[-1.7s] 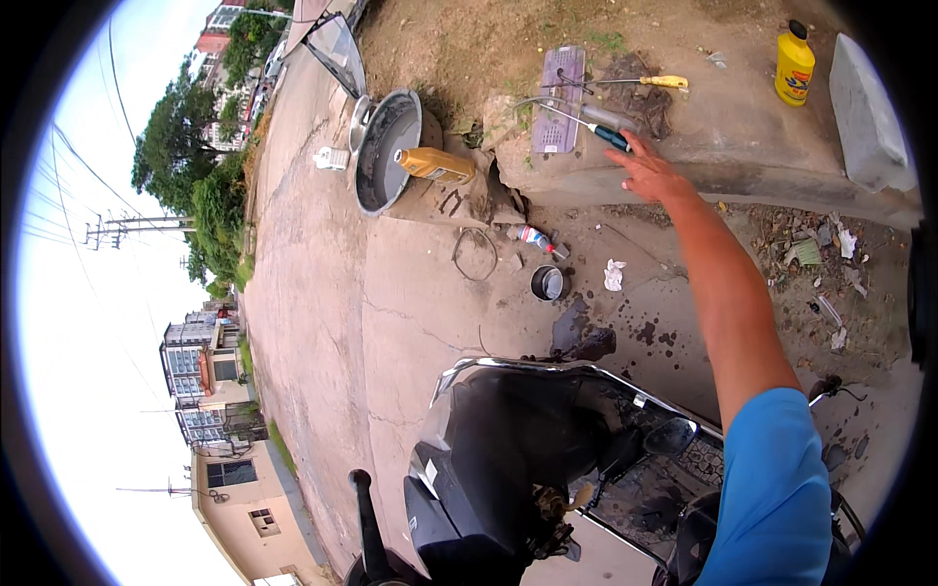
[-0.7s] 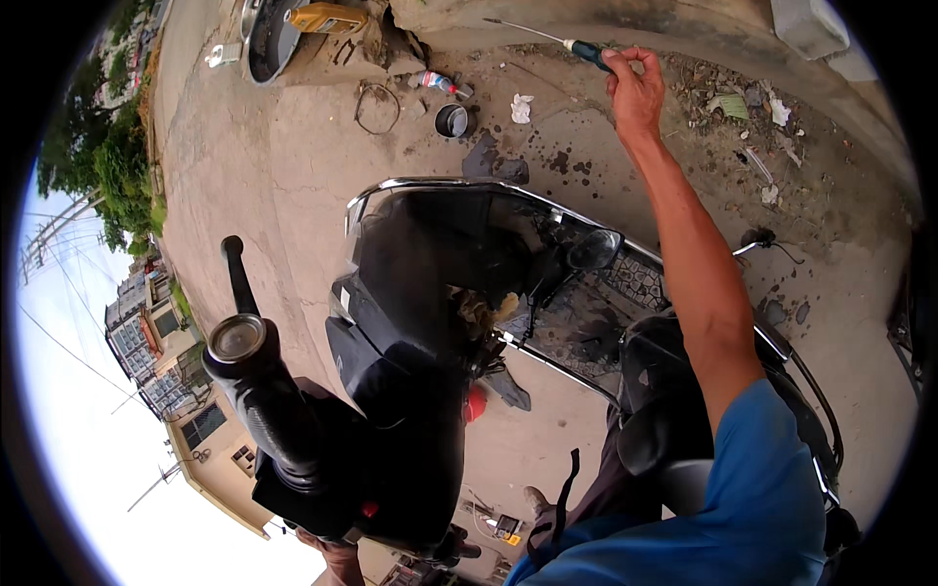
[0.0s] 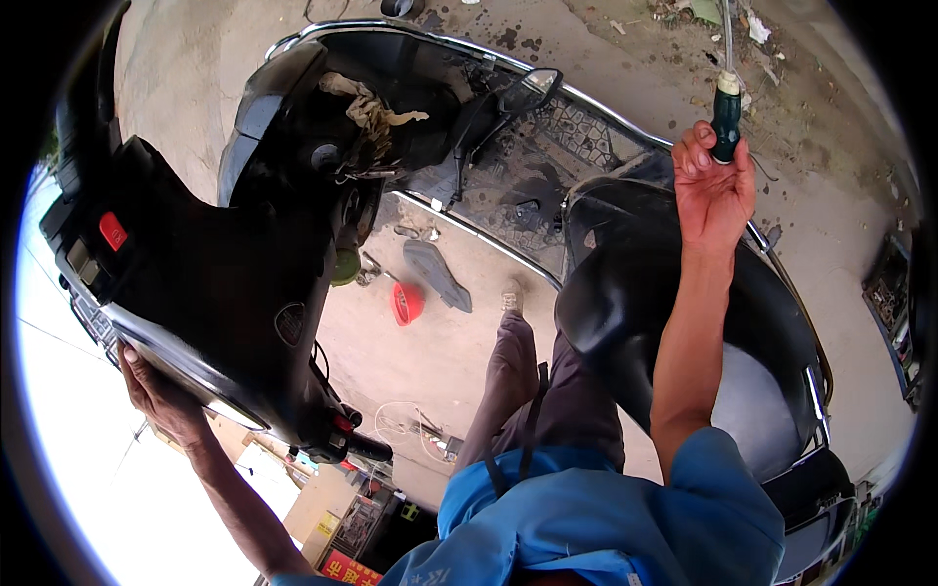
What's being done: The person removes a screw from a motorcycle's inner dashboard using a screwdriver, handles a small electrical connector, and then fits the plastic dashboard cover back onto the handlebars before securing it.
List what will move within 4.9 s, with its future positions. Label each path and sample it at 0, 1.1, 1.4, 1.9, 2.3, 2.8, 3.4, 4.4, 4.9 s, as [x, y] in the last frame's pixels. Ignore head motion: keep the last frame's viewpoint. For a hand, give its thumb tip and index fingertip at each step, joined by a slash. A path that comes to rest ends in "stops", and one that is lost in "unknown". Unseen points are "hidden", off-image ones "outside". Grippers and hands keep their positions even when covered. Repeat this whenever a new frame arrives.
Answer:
green-handled screwdriver: [728, 85] [744, 73] [732, 71] [723, 60] [718, 62] [707, 60] [716, 70] [729, 99] [743, 118]
pair of black rear-view mirrors: [498, 110] [492, 104] [545, 143] [575, 166] [575, 166] [573, 163] [493, 113] stops
left hand: [125, 350]/[130, 323] [474, 154]/[440, 145] [511, 186]/[487, 163] [496, 185]/[488, 164] [496, 159]/[474, 138] [546, 200]/[524, 159] [475, 160]/[455, 129] [563, 201]/[566, 198] [553, 200]/[553, 195]
right hand: [746, 147]/[720, 116] [782, 135]/[737, 118] [772, 132]/[729, 105] [759, 124]/[723, 115] [763, 127]/[723, 116] [756, 118]/[719, 121] [751, 114]/[720, 120] [738, 116]/[720, 113] [741, 120]/[721, 111]

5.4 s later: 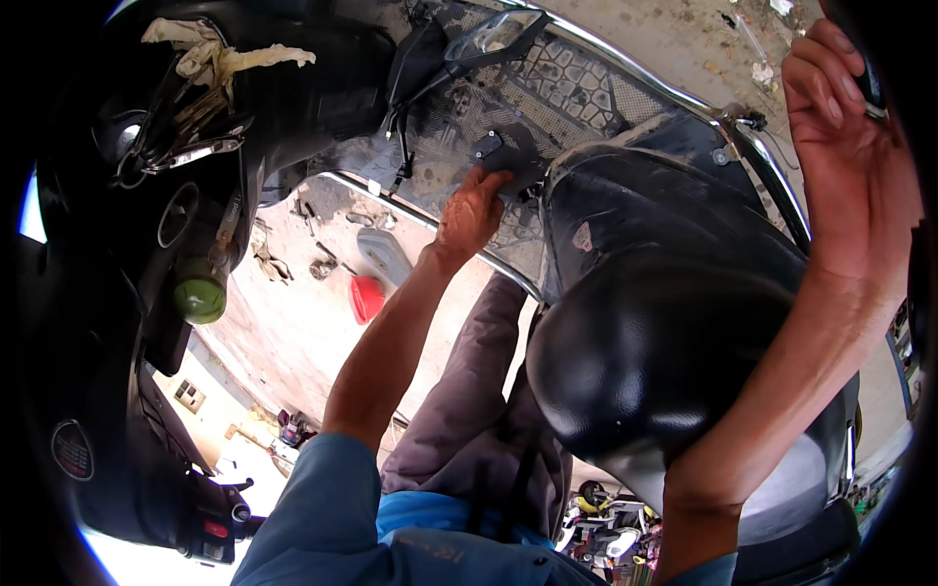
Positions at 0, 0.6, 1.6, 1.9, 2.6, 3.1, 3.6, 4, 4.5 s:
scooter handlebar with dashboard: [81, 418] [81, 418] [81, 418] [81, 418] [81, 418] [81, 418] [69, 408] [82, 394] [69, 417]
small dark screw: hidden [487, 257] outside hidden hidden hidden hidden hidden hidden
left hand: [494, 201]/[511, 183] [486, 259]/[484, 248] unknown

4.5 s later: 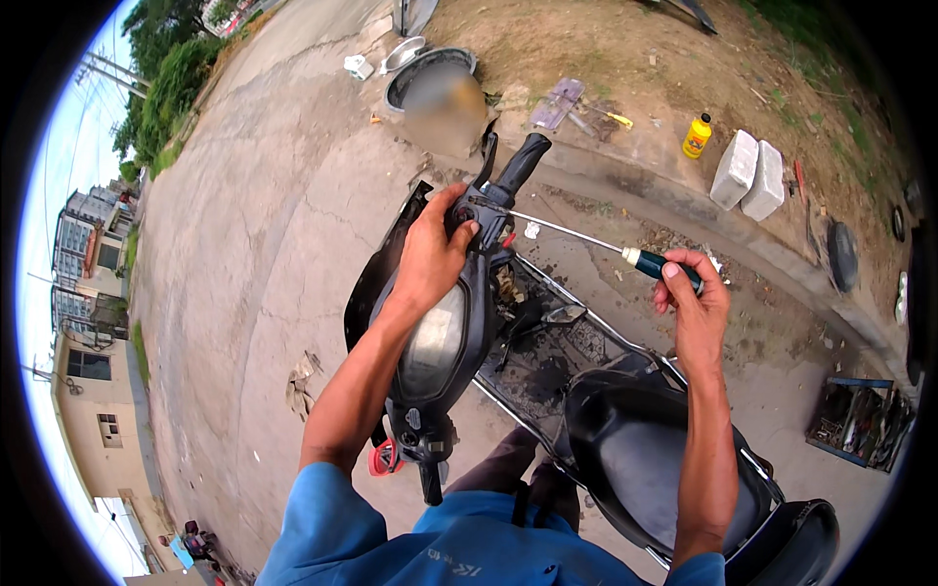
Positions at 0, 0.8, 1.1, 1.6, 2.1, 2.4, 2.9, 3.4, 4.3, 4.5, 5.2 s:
green-handled screwdriver: [605, 246] [603, 252] [612, 254] [626, 267] [644, 278] [658, 284] [674, 289] [685, 293] [718, 302] [734, 306] [687, 294]
black plastic headlight cover: [365, 290] [367, 309] [387, 292] [393, 285] [412, 285] [434, 296] [451, 301] [459, 309] [475, 327] [486, 328] [461, 309]
small dark screw: [478, 202] [482, 204] [490, 206] [506, 213] [535, 224] [558, 230] [588, 238] [618, 249] hidden hidden [624, 256]
left hand: [471, 225]/[460, 190] [371, 337]/[363, 291] [367, 307]/[373, 282] [374, 325]/[372, 286] [363, 293]/[391, 281] [379, 283]/[411, 286] [390, 275]/[411, 297] [388, 277]/[397, 301] [393, 283]/[406, 298] [394, 288]/[408, 297] [391, 270]/[395, 295]
right hand: [668, 265]/[665, 259] [666, 272]/[664, 265] [673, 277]/[671, 268] [683, 289]/[683, 279] [695, 298]/[698, 288] [704, 301]/[705, 292] [714, 302]/[714, 294] [719, 306]/[720, 297] [735, 313]/[738, 305] [752, 312]/[751, 301] [738, 294]/[718, 296]

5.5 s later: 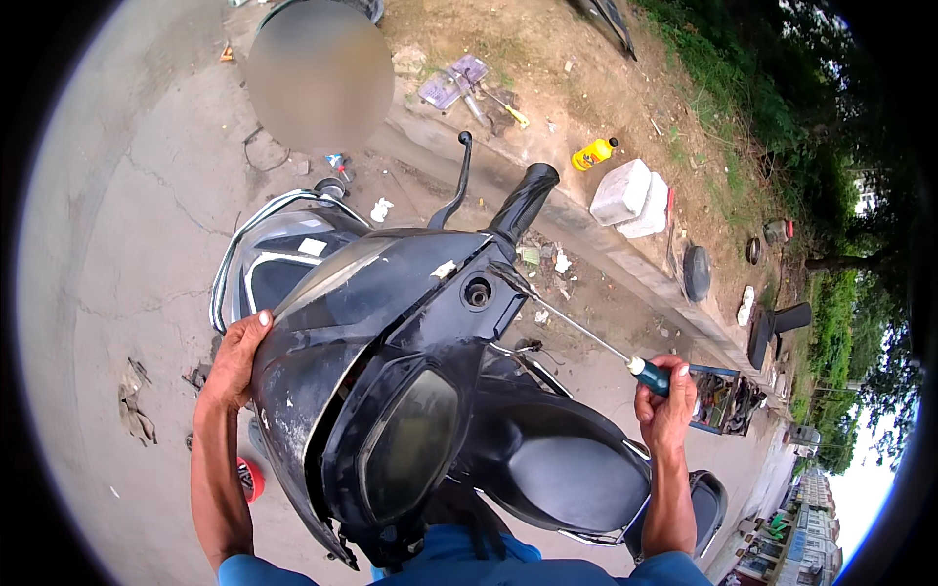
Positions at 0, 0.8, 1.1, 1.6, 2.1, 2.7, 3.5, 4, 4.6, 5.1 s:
green-handled screwdriver: [611, 350] [591, 320] [595, 319] [585, 316] [585, 314] [587, 306] [602, 299] [590, 300] [598, 268] [604, 248]
black plastic headlight cover: [325, 337] [288, 324] [284, 322] [282, 324] [280, 324] [279, 319] [282, 321] [280, 317] [274, 364] [284, 424]
scooter handlebar with dashboard: [413, 437] [413, 437] [413, 437] [413, 437] [413, 437] [413, 437] [413, 437] [413, 437] [398, 448] [401, 461]
small dark screw: [498, 270] [460, 241] [462, 241] [456, 236] [454, 237] [452, 233] [462, 232] [458, 227] hidden hidden
left hand: [267, 309]/[286, 333] [260, 301]/[277, 308] [260, 301]/[275, 306] [259, 304]/[276, 309] [258, 302]/[273, 311] [255, 303]/[275, 307] [258, 301]/[273, 303] [256, 298]/[268, 303] [246, 371]/[267, 351] [437, 521]/[320, 498]
right hand: [680, 373]/[657, 364] [678, 348]/[653, 335] [673, 347]/[651, 333] [673, 338]/[648, 324] [672, 339]/[644, 327] [658, 325]/[640, 317] [684, 325]/[661, 314] [671, 319]/[644, 311] [678, 308]/[655, 291] [673, 289]/[652, 269]

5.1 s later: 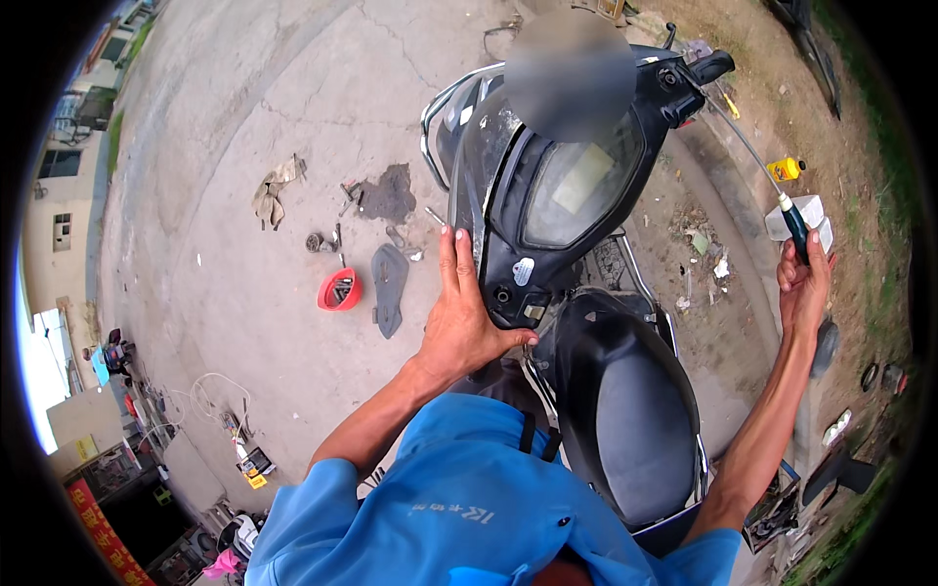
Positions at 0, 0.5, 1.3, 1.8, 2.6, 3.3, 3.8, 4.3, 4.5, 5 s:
green-handled screwdriver: [771, 179] [775, 208] [767, 241] [762, 314] [610, 209] [621, 219] [616, 215] [616, 205] [771, 103] [692, 27]
black plastic headlight cover: [484, 146] [500, 126] [534, 98] [539, 81] [539, 95] [554, 105] [565, 97] [580, 97] [577, 95] [571, 102]
scooter handlebar with dashboard: [583, 183] [597, 180] [605, 174] [631, 167] [611, 167] stops
small dark screw: hidden hidden hidden [788, 207] [696, 130] [725, 169] [722, 162] [665, 93] hidden outside
left hand: [534, 337]/[460, 228] [512, 325]/[460, 222] [491, 284]/[454, 211] [476, 216]/[461, 131] [578, 31]/[565, 47] [592, 79]/[588, 76] [597, 91]/[621, 86] [593, 133]/[620, 83] [597, 123]/[615, 79] [608, 122]/[616, 85]
right hand: [814, 235]/[802, 222] [801, 268]/[801, 255] [783, 291]/[782, 283] [742, 360]/[737, 351] [547, 212]/[561, 236] [544, 200]/[554, 227] [545, 196]/[553, 224] [580, 211]/[578, 232] [728, 105]/[711, 113] [659, 41]/[659, 47]

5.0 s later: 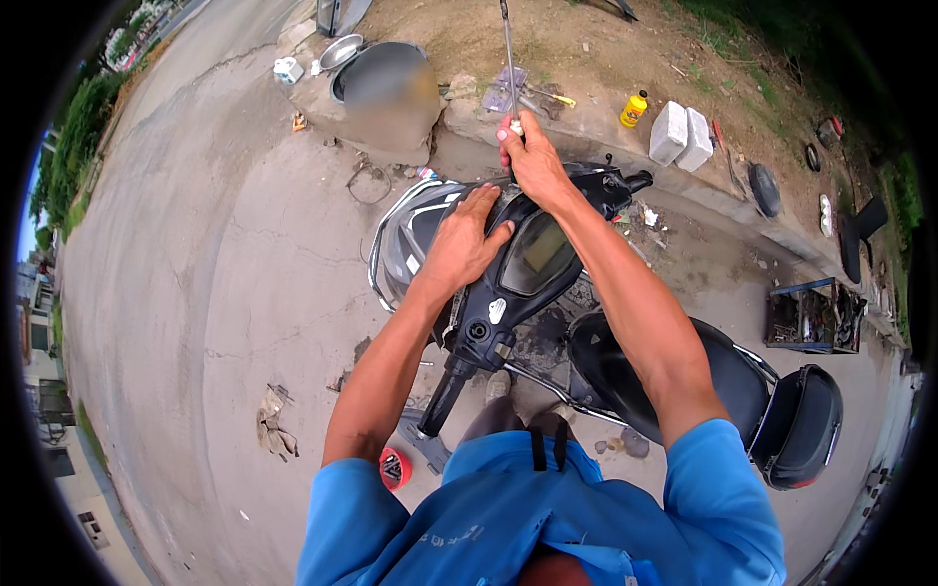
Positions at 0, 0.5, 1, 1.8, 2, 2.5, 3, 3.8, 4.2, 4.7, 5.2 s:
green-handled screwdriver: [513, 100] [518, 103] [469, 157] [367, 238] [401, 260] [399, 275] [416, 277] [375, 240] [407, 230] [479, 125] [567, 205]
black plastic headlight cover: [476, 227] [461, 221] [459, 235] [461, 267] [458, 271] [462, 270] [467, 284] [469, 266] [465, 260] [465, 229] [458, 228]
scooter handlebar with dashboard: [538, 255] [533, 255] [533, 259] [534, 242] [538, 232] [536, 238] [529, 251] [552, 234] [554, 232] [536, 250] [521, 245]
small dark screw: [503, 6] hidden hidden [323, 258] [349, 314] [344, 344] [361, 348] [292, 283] [329, 263] hidden hidden
left hand: [511, 223]/[494, 188] [473, 259]/[434, 235] [486, 309]/[439, 259] [488, 334]/[428, 302] [486, 334]/[429, 303] [484, 328]/[435, 301] [498, 359]/[432, 340] [500, 333]/[438, 297] [486, 324]/[433, 291] [466, 293]/[438, 263] [444, 269]/[430, 246]
right hand: [500, 132]/[502, 135] [499, 131]/[502, 129] [457, 152]/[460, 145] [423, 233]/[422, 213] [423, 255]/[421, 236] [424, 259]/[421, 251] [436, 264]/[434, 253] [403, 235]/[409, 221] [445, 218]/[445, 210] [453, 140]/[456, 140] [544, 244]/[554, 240]

